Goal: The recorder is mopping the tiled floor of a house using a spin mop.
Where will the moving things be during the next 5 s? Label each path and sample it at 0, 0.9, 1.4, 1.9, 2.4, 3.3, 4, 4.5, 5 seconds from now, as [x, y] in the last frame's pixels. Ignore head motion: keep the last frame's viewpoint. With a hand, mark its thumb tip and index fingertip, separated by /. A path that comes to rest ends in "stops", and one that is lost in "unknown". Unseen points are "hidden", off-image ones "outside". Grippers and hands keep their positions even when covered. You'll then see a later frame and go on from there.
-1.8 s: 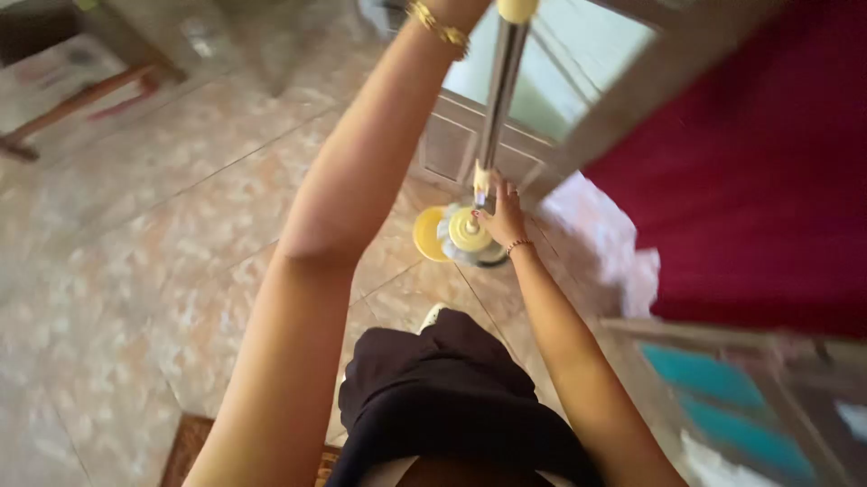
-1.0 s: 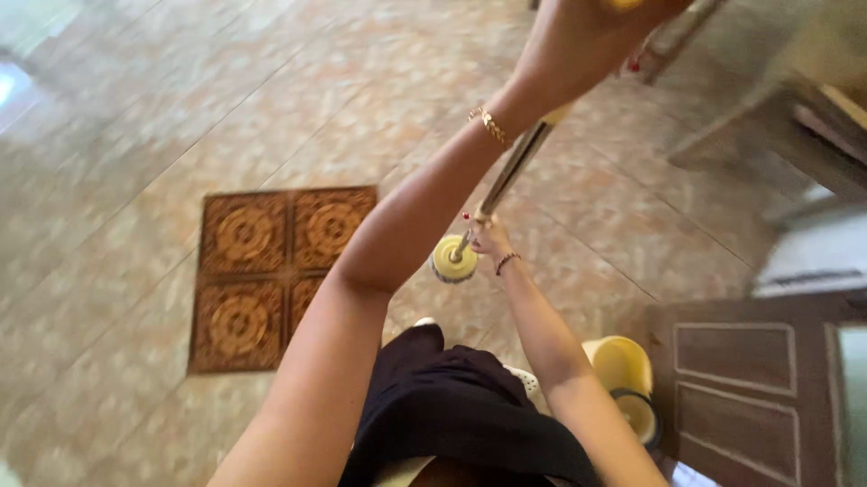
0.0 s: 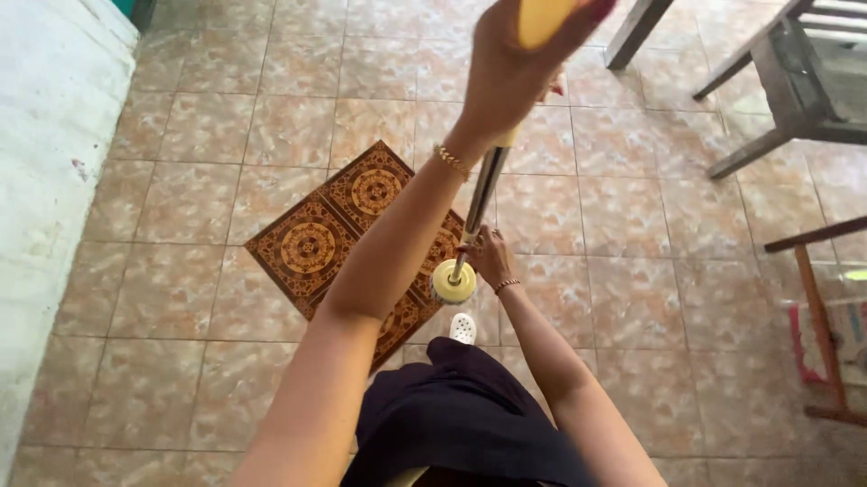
spin mop with yellow handle: [488, 179] [485, 31] outside outside outside outside outside outside outside
left hand: [595, 20]/[595, 4] outside outside outside outside outside unknown
right hand: [453, 249]/[472, 230] [496, 110]/[495, 102] outside outside outside outside unknown

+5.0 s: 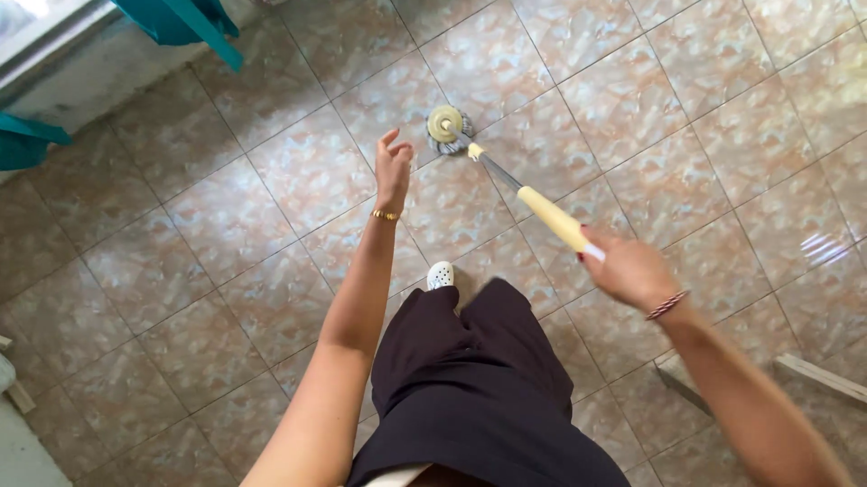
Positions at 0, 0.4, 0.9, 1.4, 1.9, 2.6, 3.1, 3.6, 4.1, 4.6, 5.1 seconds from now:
spin mop with yellow handle: [515, 187] [459, 85] outside outside outside outside outside outside outside outside [72, 147]
left hand: [413, 151]/[400, 132] [422, 129]/[418, 108] [413, 12]/outside outside outside outside outside outside outside outside outside
right hand: [584, 254]/[582, 227] [488, 150]/[483, 134] [393, 37]/[395, 13] outside [207, 11]/outside [58, 53]/[51, 44] outside [187, 43]/[187, 28] [212, 25]/[197, 11] [343, 17]/outside [97, 202]/[108, 178]

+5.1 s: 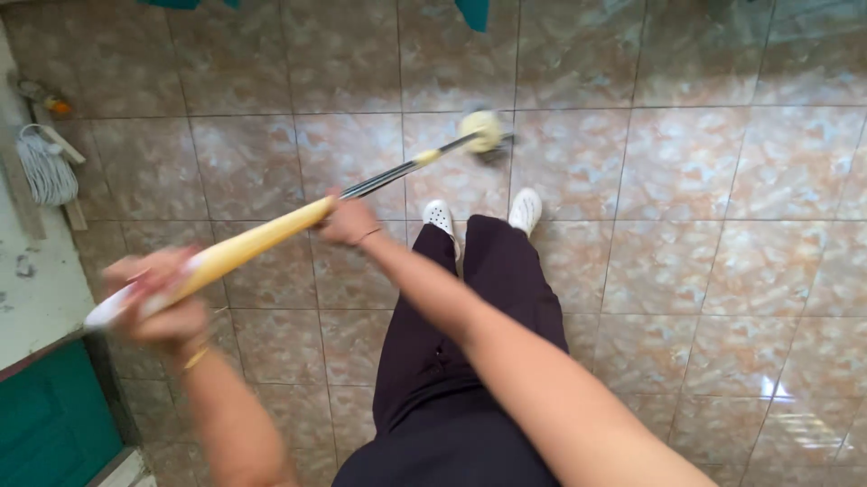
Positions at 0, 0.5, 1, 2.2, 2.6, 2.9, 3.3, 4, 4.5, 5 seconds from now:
spin mop with yellow handle: [341, 198] [466, 194] [602, 230] [639, 234] [582, 223] [504, 257] [675, 234] [558, 307] [350, 380] [398, 346]
left hand: [136, 283]/[155, 282] [340, 242]/[351, 231] [558, 290]/[556, 288] [582, 301]/[579, 298] [504, 276]/[510, 271] [377, 335]/[378, 322] [616, 284]/[617, 281] [483, 362]/[487, 359] outside [313, 436]/[313, 436]
right hand: [316, 224]/[329, 193] [443, 204]/[453, 179] [567, 228]/[577, 206] [591, 237]/[599, 218] [525, 228]/[538, 210] [465, 267]/[466, 245] [632, 228]/[629, 222] [521, 299]/[528, 282] [338, 383]/[339, 363] [397, 337]/[393, 322]

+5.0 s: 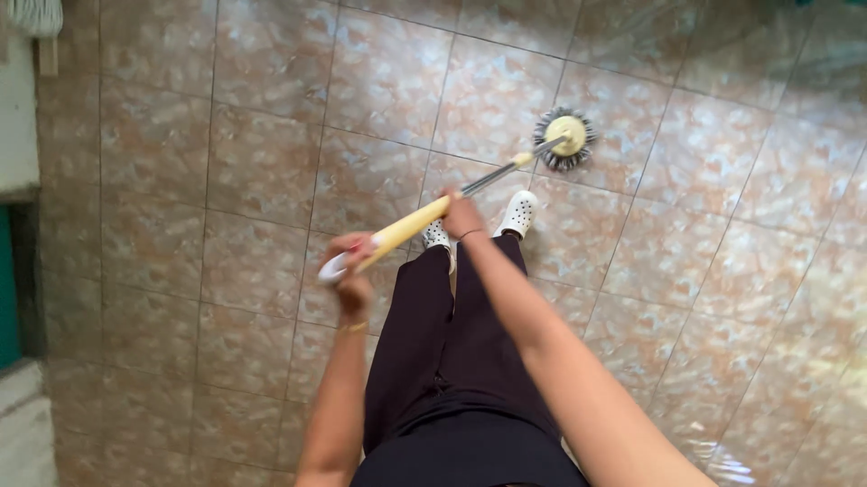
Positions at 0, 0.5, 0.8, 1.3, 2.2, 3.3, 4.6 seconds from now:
spin mop with yellow handle: [458, 196] [351, 229] [458, 120] [535, 167] [535, 314] [637, 369] [746, 390]
left hand: [357, 251]/[358, 251] [260, 344]/[261, 342] [428, 220]/[413, 198] [463, 193]/[452, 148] [511, 324]/[519, 306] [634, 343]/[645, 334] [776, 486]/[794, 466]
right hand: [438, 213]/[438, 195] [357, 249]/[345, 234] [445, 161]/[442, 161] [527, 226]/[542, 205] [536, 376]/[542, 355] [607, 416]/[623, 403] [708, 390]/[722, 386]

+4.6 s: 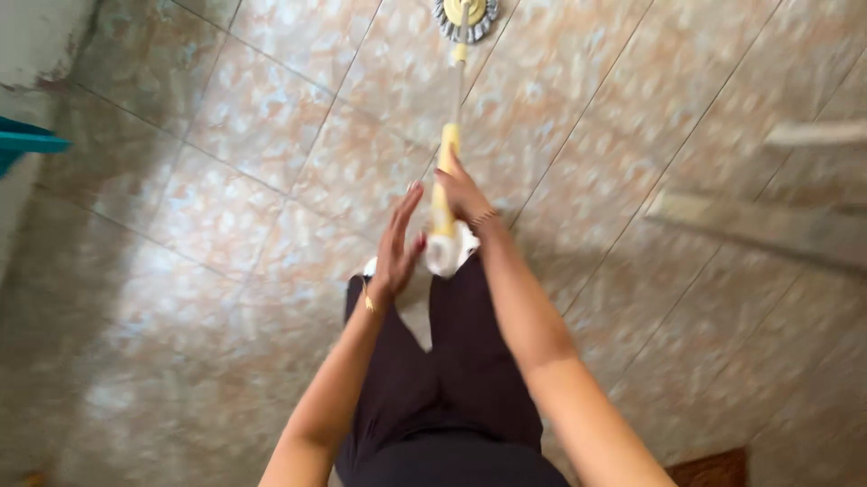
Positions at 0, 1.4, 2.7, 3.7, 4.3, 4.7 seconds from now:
spin mop with yellow handle: [452, 124] [484, 342] [581, 425] [659, 368] outside outside
left hand: [427, 233]/[421, 194] [454, 484]/[448, 464] outside [651, 477]/[654, 465] outside outside
right hand: [434, 173]/[449, 145] [459, 354]/[453, 342] [565, 437]/[549, 427] [612, 367]/[612, 350] outside [552, 464]/[550, 459]

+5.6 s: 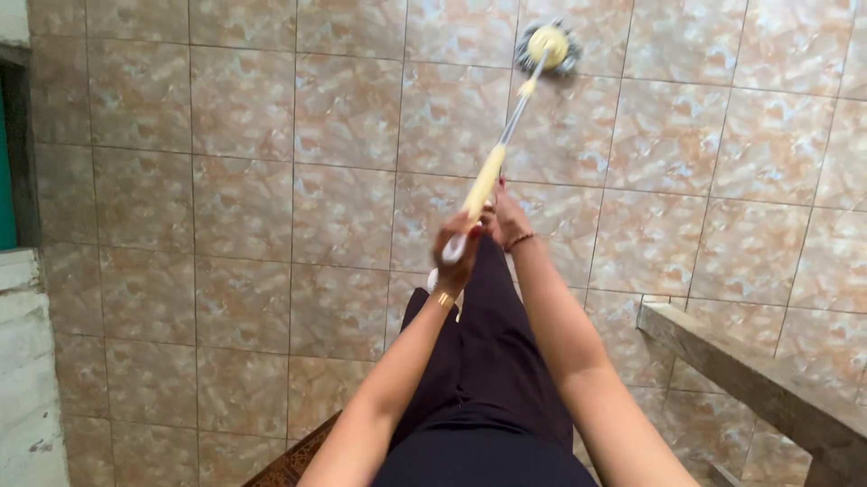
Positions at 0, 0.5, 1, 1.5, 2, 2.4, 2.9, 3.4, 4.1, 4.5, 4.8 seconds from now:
spin mop with yellow handle: [501, 145] [582, 105] [526, 29] outside outside outside outside outside outside outside outside
left hand: [478, 230]/[467, 218] [496, 108]/[477, 80] [444, 18]/[448, 7] outside outside outside outside outside outside outside outside
right hand: [490, 187]/[483, 185] [584, 185]/[598, 151] [545, 100]/[553, 78] outside outside outside outside outside outside outside outside

